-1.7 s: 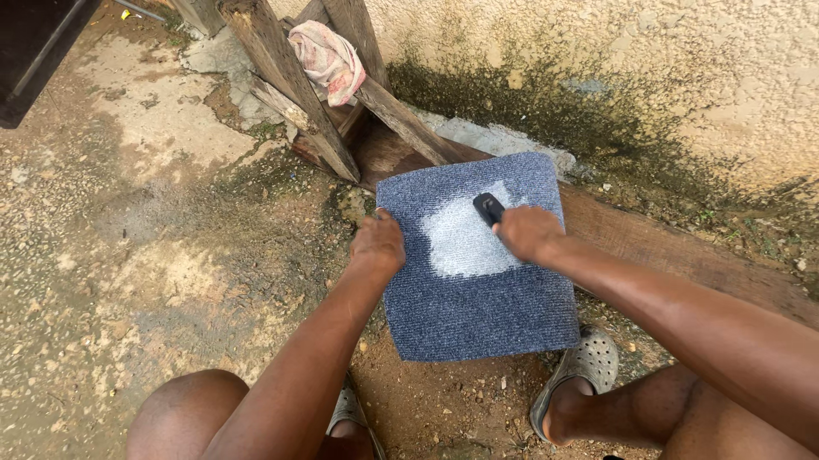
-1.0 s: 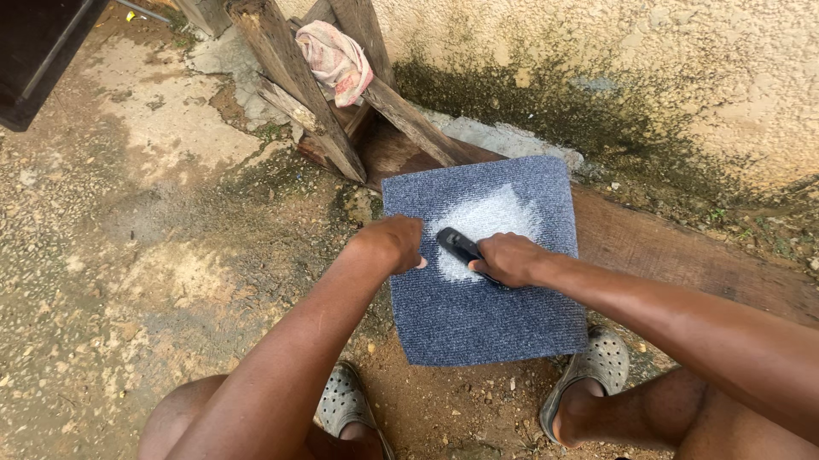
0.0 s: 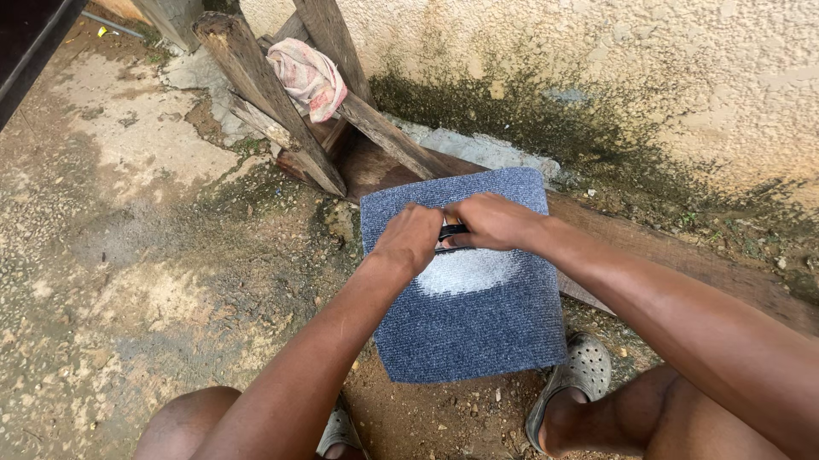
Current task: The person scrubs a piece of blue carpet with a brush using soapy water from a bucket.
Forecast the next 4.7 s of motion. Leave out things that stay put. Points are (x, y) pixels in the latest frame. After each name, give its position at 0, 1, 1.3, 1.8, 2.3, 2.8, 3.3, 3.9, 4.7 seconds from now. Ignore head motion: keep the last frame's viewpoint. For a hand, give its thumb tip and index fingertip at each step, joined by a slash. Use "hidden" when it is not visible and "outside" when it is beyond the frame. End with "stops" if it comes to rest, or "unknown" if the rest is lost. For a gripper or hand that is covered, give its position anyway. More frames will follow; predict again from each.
black scrub brush: (450, 236) (404, 241) (402, 246) (412, 241) (410, 244) (418, 244) (419, 264) (423, 252) (439, 250)
left hand: (421, 242)/(429, 236) (405, 249)/(408, 238) (404, 243)/(406, 235) (401, 242)/(405, 236) (402, 247)/(410, 239) (410, 247)/(418, 229) (418, 260)/(421, 252) (425, 252)/(425, 241) (438, 258)/(446, 248)
right hand: (447, 249)/(459, 235) (452, 173)/(464, 173) (456, 178)/(454, 163) (492, 168)/(489, 155) (539, 199)/(534, 181) (509, 238)/(504, 215) (520, 220)/(513, 193) (517, 225)/(512, 202) (514, 225)/(511, 201)

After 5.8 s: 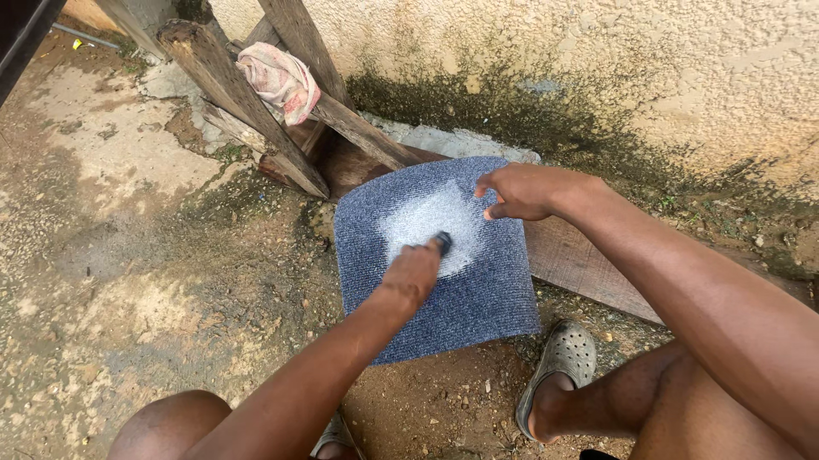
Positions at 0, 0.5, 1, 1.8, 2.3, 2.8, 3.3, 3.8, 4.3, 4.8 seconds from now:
black scrub brush: (425, 261) (440, 276) (441, 287) (411, 273) (422, 276) (430, 278) (419, 260) (408, 259) (416, 262) (428, 275)
left hand: (412, 267)/(421, 245) (423, 267)/(441, 250) (427, 280)/(446, 267) (410, 267)/(419, 269) (409, 272)/(424, 261) (419, 276)/(434, 255) (401, 260)/(415, 248) (402, 252)/(403, 240) (402, 255)/(417, 234) (419, 265)/(421, 243)

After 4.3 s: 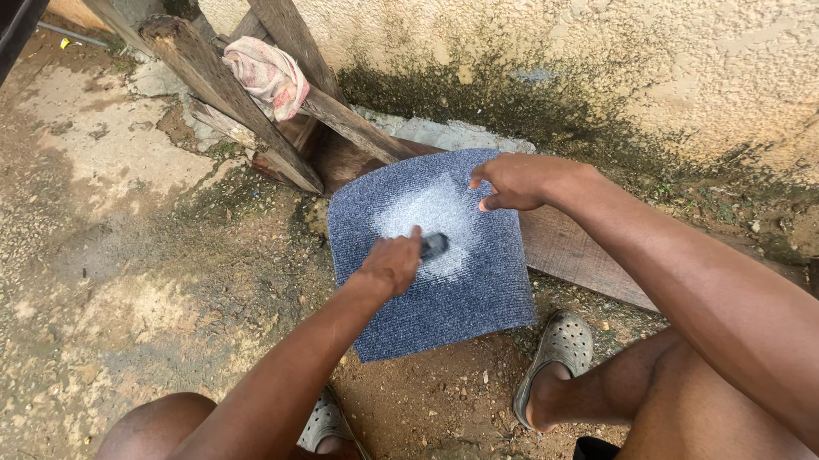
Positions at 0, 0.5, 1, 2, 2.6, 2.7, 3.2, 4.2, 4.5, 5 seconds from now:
black scrub brush: (412, 257) (424, 270) (434, 276) (429, 272) (438, 273) (412, 245) (409, 239) (414, 246) (451, 290) (435, 281)
left hand: (399, 250)/(414, 228) (416, 260)/(417, 238) (427, 262)/(422, 238) (424, 262)/(423, 242) (428, 269)/(435, 247) (405, 246)/(413, 223) (404, 235)/(408, 215) (407, 242)/(412, 218) (431, 285)/(447, 257) (422, 282)/(439, 254)
right hand: (478, 209)/(475, 185) (481, 210)/(478, 188) (482, 208)/(479, 184) (486, 203)/(483, 179) (487, 201)/(484, 175) (486, 199)/(483, 175) (488, 197)/(484, 174) stops

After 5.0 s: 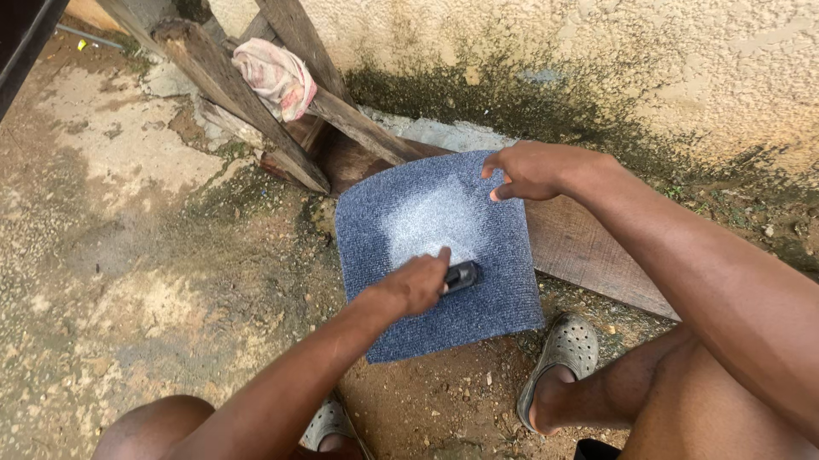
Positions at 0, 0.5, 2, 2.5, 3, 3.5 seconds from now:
black scrub brush: (438, 284) (441, 282) (416, 287) (407, 277) (411, 266) (420, 267)
left hand: (424, 284)/(441, 256) (446, 287)/(448, 275) (413, 289)/(427, 279) (405, 271)/(419, 273) (421, 268)/(432, 259) (412, 269)/(422, 263)

